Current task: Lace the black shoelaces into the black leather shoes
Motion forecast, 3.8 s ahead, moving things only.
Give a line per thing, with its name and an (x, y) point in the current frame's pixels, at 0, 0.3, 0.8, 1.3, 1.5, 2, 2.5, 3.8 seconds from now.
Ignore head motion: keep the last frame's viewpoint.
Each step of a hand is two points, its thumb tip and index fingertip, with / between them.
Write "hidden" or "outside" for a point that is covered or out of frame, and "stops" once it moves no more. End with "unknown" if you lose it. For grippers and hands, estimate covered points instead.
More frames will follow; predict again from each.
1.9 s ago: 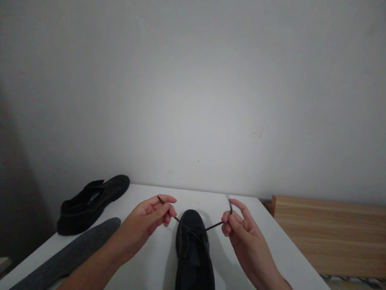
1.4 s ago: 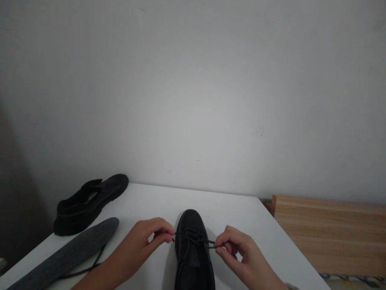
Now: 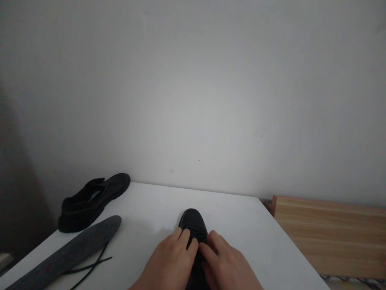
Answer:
black shoelace: (196, 234) (200, 236) (206, 229) (205, 227) (207, 232) (207, 233) (197, 241) (205, 245)
left hand: (187, 259)/(197, 252) (191, 243)/(199, 248) (209, 228)/(206, 229) (210, 227)/(208, 242) (210, 233)/(210, 244) (204, 250)/(212, 251) (181, 239)/(183, 244) (199, 248)/(202, 249)
right hand: (211, 261)/(197, 252) (207, 245)/(200, 248) (207, 218)/(204, 225) (204, 229)/(202, 222) (213, 240)/(209, 240) (211, 236)/(203, 228) (218, 239)/(220, 247) (213, 256)/(209, 261)

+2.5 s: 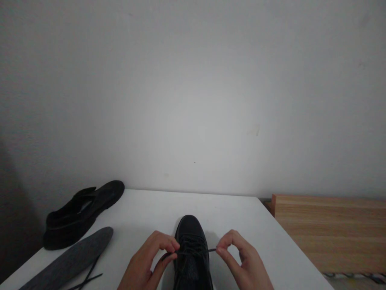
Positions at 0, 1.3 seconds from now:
black shoelace: (193, 250) (201, 254)
left hand: (175, 249)/(177, 254) (195, 258)/(197, 259)
right hand: (215, 245)/(218, 254) (209, 266)/(205, 272)

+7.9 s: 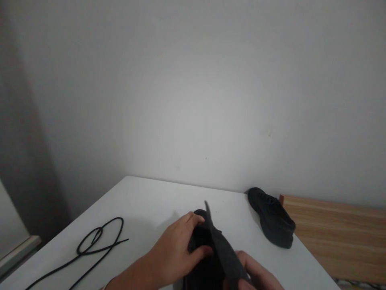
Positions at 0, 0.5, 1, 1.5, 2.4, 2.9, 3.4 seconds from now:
black leather shoe: (203, 256) (216, 254) (210, 248) (203, 249) (207, 250) (206, 248) (197, 247)
left hand: (206, 247)/(207, 230) (203, 219)/(198, 237) (205, 222)/(199, 239) (205, 223)/(200, 240) (205, 224)/(201, 240) (203, 222)/(201, 235) (199, 211)/(201, 219)

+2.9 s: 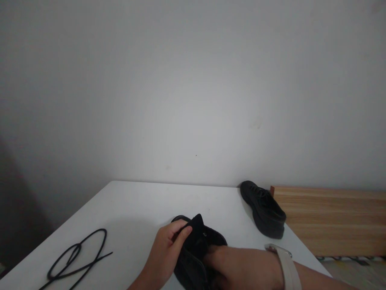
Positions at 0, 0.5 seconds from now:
black leather shoe: (198, 253) (188, 254)
left hand: (193, 225)/(192, 239) (188, 214)/(192, 221)
right hand: (223, 289)/(206, 285) outside

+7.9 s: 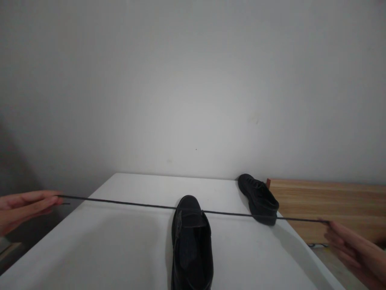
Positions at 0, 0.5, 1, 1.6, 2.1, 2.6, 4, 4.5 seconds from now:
black shoelace: hidden hidden (172, 210) (176, 198) (186, 204) (187, 204) (194, 200) (197, 198)

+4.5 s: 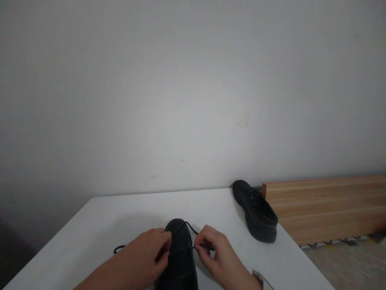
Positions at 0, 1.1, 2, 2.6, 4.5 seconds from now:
black leather shoe: (179, 258) (179, 258) (179, 258) (179, 258) (187, 254)
black shoelace: (182, 226) (178, 227) (180, 233) (189, 231) hidden
left hand: (164, 252)/(165, 259) (167, 246)/(171, 247) (175, 225)/(172, 227) (179, 221)/(177, 219) (191, 276)/(192, 234)
right hand: (201, 249)/(197, 251) (185, 244)/(180, 249) (169, 223)/(176, 220) (204, 223)/(188, 229) unknown

